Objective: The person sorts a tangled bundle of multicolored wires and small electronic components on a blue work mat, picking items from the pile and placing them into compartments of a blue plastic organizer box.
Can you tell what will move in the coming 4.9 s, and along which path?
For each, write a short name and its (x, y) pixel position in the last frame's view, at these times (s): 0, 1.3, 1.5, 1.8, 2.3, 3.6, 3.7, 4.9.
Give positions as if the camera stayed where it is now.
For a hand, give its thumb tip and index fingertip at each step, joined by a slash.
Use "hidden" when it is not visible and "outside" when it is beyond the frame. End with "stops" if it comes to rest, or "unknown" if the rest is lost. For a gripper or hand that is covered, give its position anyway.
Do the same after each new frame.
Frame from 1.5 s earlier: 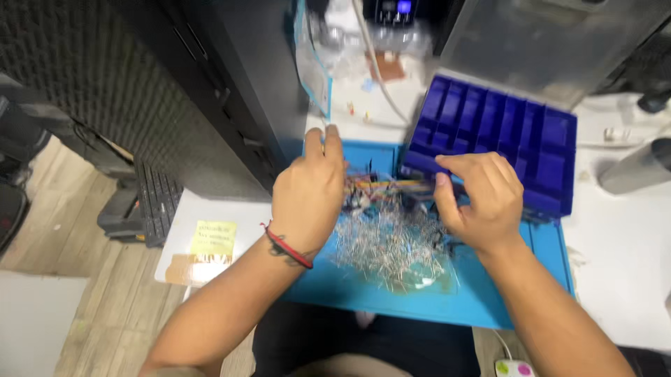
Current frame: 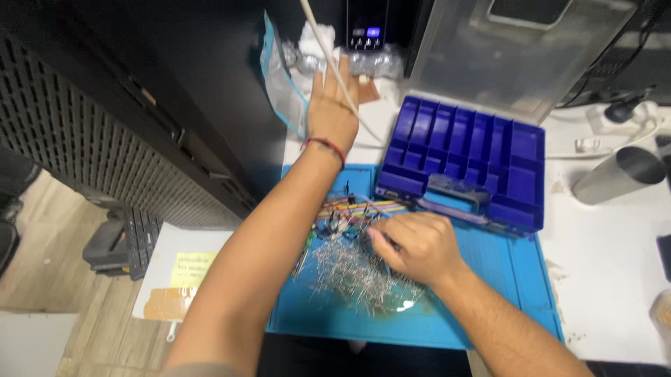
left hand: (350, 103)/(353, 74) (331, 136)/(326, 120) (341, 169)/(343, 136) (336, 194)/(330, 184) (343, 197)/(334, 199) (373, 225)/(376, 219) (380, 232)/(383, 224) (381, 236)/(384, 235)
right hand: (372, 228)/(379, 233) (388, 223)/(390, 226) (379, 228)/(379, 221) (374, 247)/(372, 242) (362, 290)/(366, 261) (387, 241)/(389, 238) (388, 237)/(387, 232) (387, 242)/(389, 242)

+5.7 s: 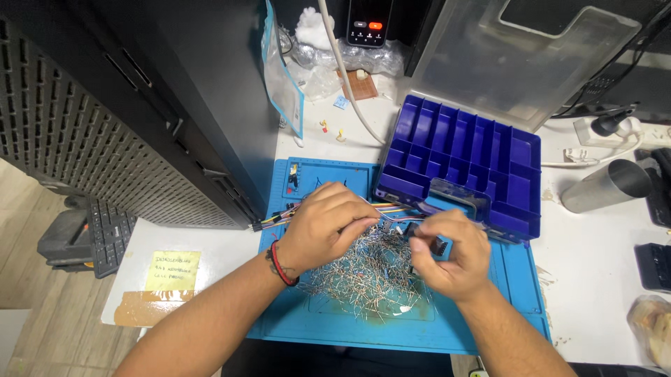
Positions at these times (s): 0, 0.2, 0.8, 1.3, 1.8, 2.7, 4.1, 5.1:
small dark component with thin wire leads: (382, 220) (390, 225) (390, 229) (389, 234) (393, 228) (394, 225) (386, 233) (390, 239)
left hand: (375, 219)/(382, 214) (381, 223)/(386, 217) (384, 228)/(388, 223) (384, 231)/(387, 228) (386, 232)/(393, 220) (384, 225)/(394, 222) (382, 229)/(380, 227) (385, 232)/(388, 226)
right hand: (411, 236)/(419, 231) (391, 230)/(398, 221) (393, 229)/(393, 231) (386, 234)/(392, 238) (400, 226)/(401, 228) (397, 223)/(398, 220) (390, 235)/(394, 234) (387, 238)/(391, 238)

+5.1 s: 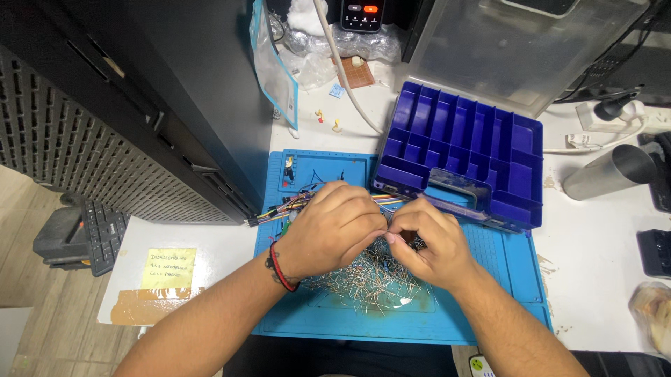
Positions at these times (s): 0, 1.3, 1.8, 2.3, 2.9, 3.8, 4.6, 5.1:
small dark component with thin wire leads: (388, 232) (389, 223) (389, 226) (393, 225) (393, 222) stops
right hand: (385, 232)/(390, 232) (388, 224)/(390, 225) (391, 225)/(390, 227) (394, 222)/(395, 224) (403, 217)/(400, 226) (393, 217)/(391, 219) stops

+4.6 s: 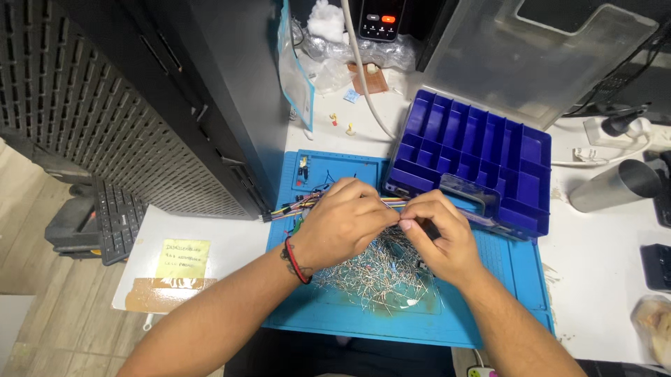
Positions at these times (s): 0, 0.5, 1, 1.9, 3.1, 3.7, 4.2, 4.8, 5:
left hand: (394, 219)/(400, 217) (396, 220)/(401, 214) (395, 219)/(401, 215) (394, 217)/(401, 210) (394, 218)/(399, 213) (393, 217)/(397, 214) (388, 210)/(390, 207) (396, 220)/(401, 217) (395, 217)/(402, 215)
right hand: (404, 218)/(402, 218) (408, 217)/(408, 218) (407, 217)/(407, 216) (414, 214)/(412, 213) (398, 224)/(404, 223) (406, 219)/(409, 222) (409, 220)/(418, 215) (406, 218)/(406, 218) (407, 219)/(406, 219)

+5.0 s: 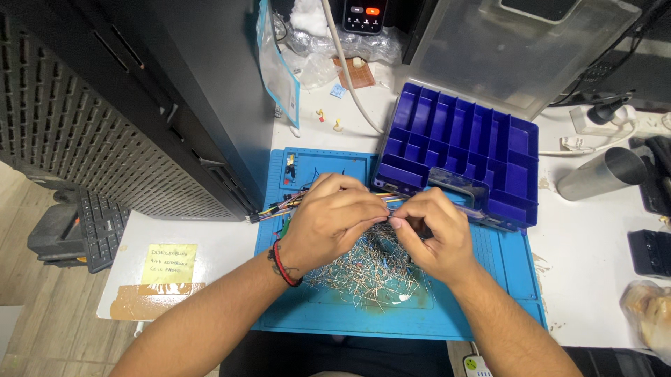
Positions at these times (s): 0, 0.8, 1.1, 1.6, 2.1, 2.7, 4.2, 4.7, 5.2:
small dark component with thin wire leads: (390, 216) (493, 138) hidden hidden hidden hidden hidden hidden hidden
small dark red component with wire leads: hidden hidden hidden hidden hidden hidden (392, 201) (390, 212) (381, 209)
left hand: (382, 214)/(389, 212) (383, 213)/(385, 211) (384, 216)/(384, 213) (378, 208)/(381, 201) (351, 194)/(372, 190) (336, 187)/(362, 181) (380, 213)/(388, 204) (383, 221)/(391, 216) (379, 212)/(384, 191)
right hand: (394, 215)/(394, 215) (493, 144)/(502, 135) (525, 140)/(553, 110) (473, 198)/(475, 233) (397, 246)/(390, 241) (390, 270)/(392, 257) (400, 199)/(394, 194) (393, 207)/(389, 201) (387, 213)/(388, 205)

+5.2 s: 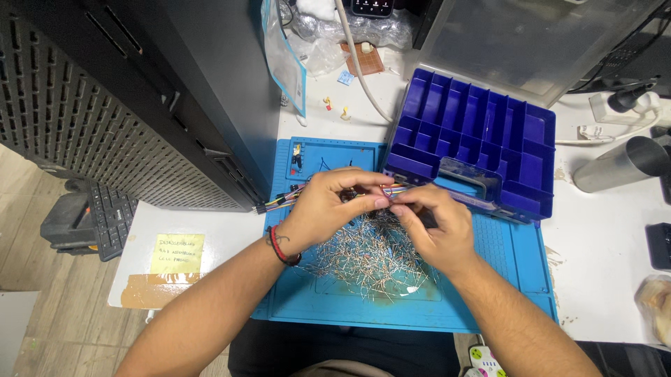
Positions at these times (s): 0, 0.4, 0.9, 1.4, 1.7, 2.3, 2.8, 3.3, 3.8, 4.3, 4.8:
small dark red component with wire leads: (389, 200) (393, 201) (391, 203) (392, 203) (397, 210) (399, 208) (400, 200) (394, 199) (394, 195) (400, 184) (422, 141)
left hand: (387, 203)/(392, 181) (386, 198)/(393, 189) (384, 201)/(390, 198) (384, 207)/(369, 205) (393, 216)/(389, 199) (398, 217)/(401, 199) (395, 211)/(403, 193) (392, 208)/(397, 201) (387, 200)/(390, 183) (381, 188)/(388, 170) (357, 169)/(364, 160)
right hand: (396, 204)/(397, 196) (398, 204)/(395, 202) (391, 203)/(393, 205) (398, 206)/(387, 194) (398, 214)/(399, 204) (400, 202)/(407, 203) (405, 194)/(412, 194) (403, 196)/(394, 197) (396, 203)/(396, 190) (413, 187)/(405, 184) (449, 141)/(439, 127)

